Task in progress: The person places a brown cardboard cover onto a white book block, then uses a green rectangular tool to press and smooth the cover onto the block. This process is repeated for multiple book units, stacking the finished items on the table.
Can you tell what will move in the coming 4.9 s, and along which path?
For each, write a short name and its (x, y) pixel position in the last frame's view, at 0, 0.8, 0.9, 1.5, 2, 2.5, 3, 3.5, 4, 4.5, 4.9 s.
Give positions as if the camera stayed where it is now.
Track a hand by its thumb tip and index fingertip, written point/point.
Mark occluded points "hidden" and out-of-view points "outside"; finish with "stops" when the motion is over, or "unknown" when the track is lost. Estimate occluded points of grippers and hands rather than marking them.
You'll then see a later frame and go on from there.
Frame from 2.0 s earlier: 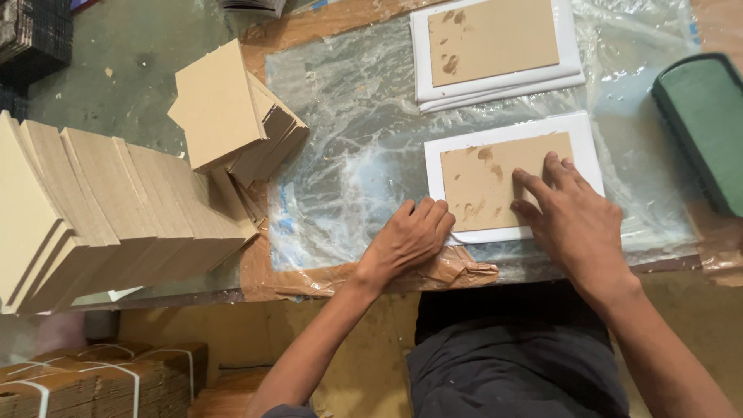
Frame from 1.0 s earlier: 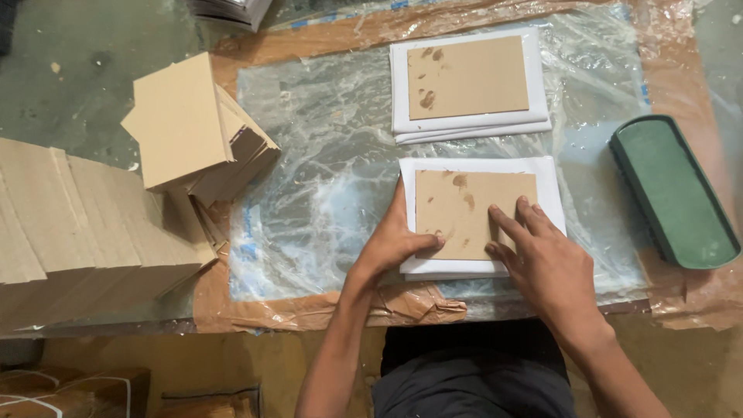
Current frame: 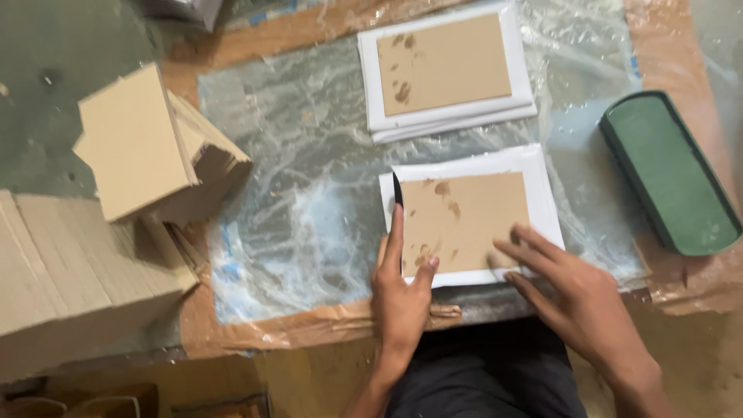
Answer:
green rectangular brush: (670, 172) (670, 172) (670, 172) (637, 64) (489, 158) (550, 156) (460, 192) (283, 247) (456, 178) (659, 158) (659, 158)
brown cardboard on white sheet: (464, 223) (438, 53) stops
brown cardboard cover: (136, 142) (136, 142) (136, 142) (136, 142) (136, 142) (136, 142) (136, 142) (136, 142) (136, 142) (119, 143) (453, 217)
left hand: (434, 258)/(394, 201) (405, 68)/(338, 20) (402, 96)/(347, 37) (410, 252)/(399, 173) (403, 260)/(389, 181) (551, 292)/(573, 247) (455, 385)/(462, 334) outside (225, 206)/(170, 193) (170, 183)/(156, 191) (406, 272)/(417, 244)
right hand: (517, 279)/(508, 242) (639, 200)/(661, 166) (641, 181)/(669, 137) (608, 85)/(661, 51) (462, 199)/(485, 138) (518, 191)/(566, 130) (445, 232)/(458, 170) (270, 287)/(282, 227) (461, 257)/(448, 204) unknown

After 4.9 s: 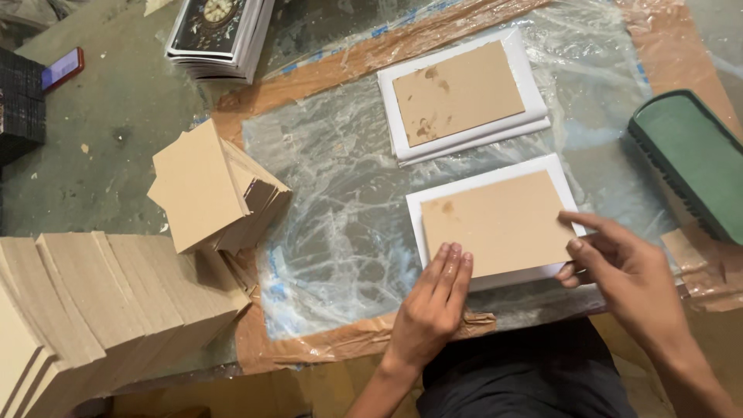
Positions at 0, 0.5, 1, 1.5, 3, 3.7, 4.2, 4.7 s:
left hand: (452, 282)/(462, 254) (461, 277)/(475, 244) (453, 297)/(473, 260) (450, 296)/(470, 261) (441, 234)/(419, 217) (437, 282)/(412, 261) (443, 294)/(422, 265) (440, 308)/(438, 282)
right hand: (576, 240)/(564, 215) (570, 242)/(554, 209) (567, 249)/(551, 222) (566, 249)/(548, 222) (541, 255)/(507, 215) (532, 261)/(499, 221) (541, 271)/(500, 232) (539, 269)/(504, 234)

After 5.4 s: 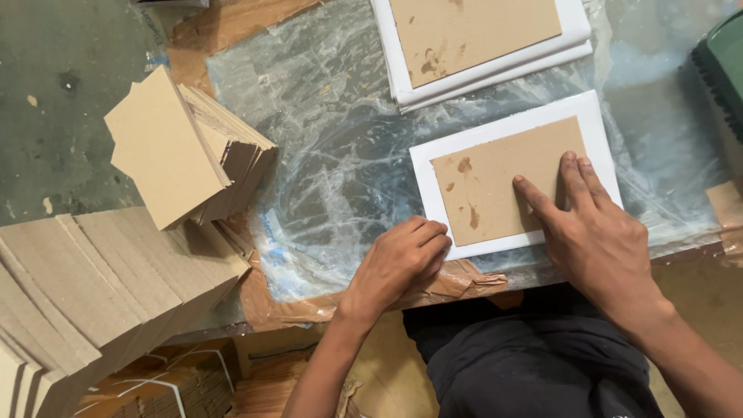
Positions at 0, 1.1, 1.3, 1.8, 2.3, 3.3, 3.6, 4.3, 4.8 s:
green rectangular brush: (724, 72) (724, 72) (724, 72) (724, 72) (724, 72) (525, 123) (642, 115) outside outside
brown cardboard cover: (511, 181) (518, 181) (514, 187) (512, 174) (456, 54) hidden hidden hidden hidden
brown cardboard cover: (167, 146) (167, 146) (167, 146) (167, 146) (167, 146) (167, 146) (167, 146) (167, 146) (154, 120)
white paper sheet: (513, 178) (518, 179) (513, 184) (515, 171) (449, 58) hidden hidden hidden hidden
left hand: (441, 252)/(443, 244) (453, 237)/(432, 214) (472, 216)/(442, 154) (486, 234)/(442, 184) (409, 134)/(362, 91) (456, 216)/(424, 138) (456, 214)/(445, 165) (362, 216)/(330, 189) (203, 152)/(179, 193)
right hand: (554, 214)/(518, 177) (552, 213)/(542, 171) (550, 218)/(538, 175) (560, 205)/(523, 161) (719, 211)/(715, 167) (517, 162)/(533, 76) (595, 149)/(631, 71) (655, 175)/(706, 110) (621, 214)/(626, 169)

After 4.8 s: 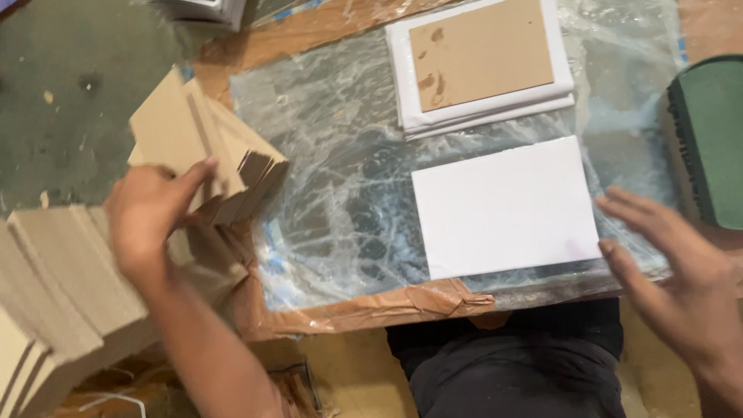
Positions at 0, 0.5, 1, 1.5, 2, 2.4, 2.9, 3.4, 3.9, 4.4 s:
brown cardboard cover: (172, 134) (383, 123) (512, 191) (507, 190) (508, 195) (508, 195) (510, 201) (502, 199) (508, 7) (466, 30)
white paper sheet: (505, 209) (505, 209) (505, 209) (505, 209) (505, 209) (505, 209) (517, 204) (509, 202) (504, 30) hidden
left hand: (213, 166)/(184, 204) (387, 242)/(378, 211) (459, 259)/(477, 228) (465, 258)/(477, 231) (456, 190)/(420, 161) (453, 191)/(420, 170) (440, 182)/(430, 182) (472, 233)/(420, 173) (441, 75)/(378, 5) (405, 52)/outside
right hand: (602, 244)/(606, 203) (607, 236)/(601, 195) (565, 234)/(577, 198) (585, 231)/(586, 204) (514, 223)/(513, 179) (513, 224)/(511, 181) (513, 225)/(514, 184) (507, 218)/(511, 176) (655, 186)/(668, 147) (689, 130)/outside

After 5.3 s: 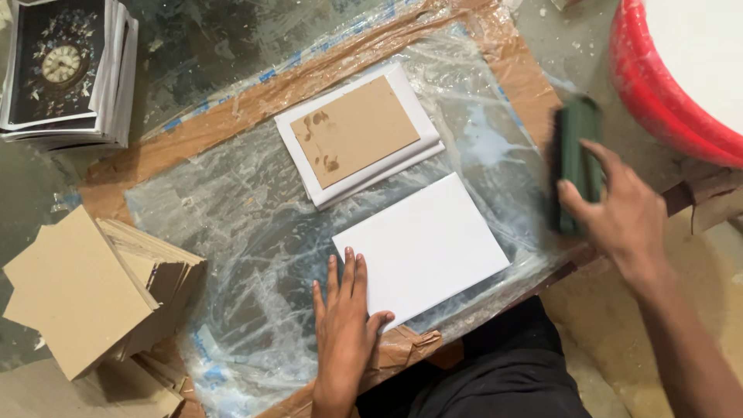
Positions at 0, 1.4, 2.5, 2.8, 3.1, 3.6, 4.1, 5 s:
green rectangular brush: (576, 165) (439, 229) (532, 171) (557, 155) stops
brown cardboard cover: (79, 290) (79, 290) (79, 290) (109, 316) (372, 253) (435, 254) (437, 265) (437, 265)
left hand: (391, 317)/(356, 254) (406, 328)/(372, 263) (241, 328)/(162, 349) (166, 311)/(138, 340) (349, 335)/(339, 309) (432, 323)/(432, 286) (400, 278)/(370, 258) (387, 268)/(358, 263)
right hand: (561, 188)/(587, 143) (450, 272)/(447, 215) unknown

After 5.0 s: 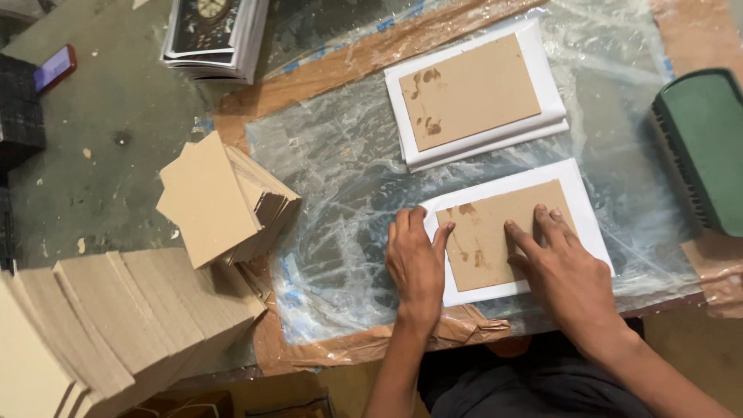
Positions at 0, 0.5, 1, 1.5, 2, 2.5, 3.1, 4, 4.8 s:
brown cardboard cover: (506, 235) (506, 235) (506, 235) (506, 235) (506, 235) (506, 235) (506, 235) (508, 255) (462, 72)
white paper sheet: (511, 232) (511, 232) (511, 232) (511, 232) (511, 232) (511, 232) (511, 232) (510, 252) (464, 75)
left hand: (451, 226)/(423, 212) (457, 251)/(428, 237) (450, 254)/(418, 229) (431, 233)/(402, 210) (459, 283)/(428, 250) (445, 314)/(444, 296) (440, 312)/(440, 303) (474, 267)/(434, 198) (423, 129)/(390, 89)
right hand: (518, 259)/(511, 222) (517, 264)/(515, 231) (499, 248)/(493, 213) (502, 225)/(492, 192) (517, 248)/(517, 216) (507, 269)/(507, 235) (511, 271)/(512, 240) (520, 279)/(523, 244) (661, 251)/(664, 217)

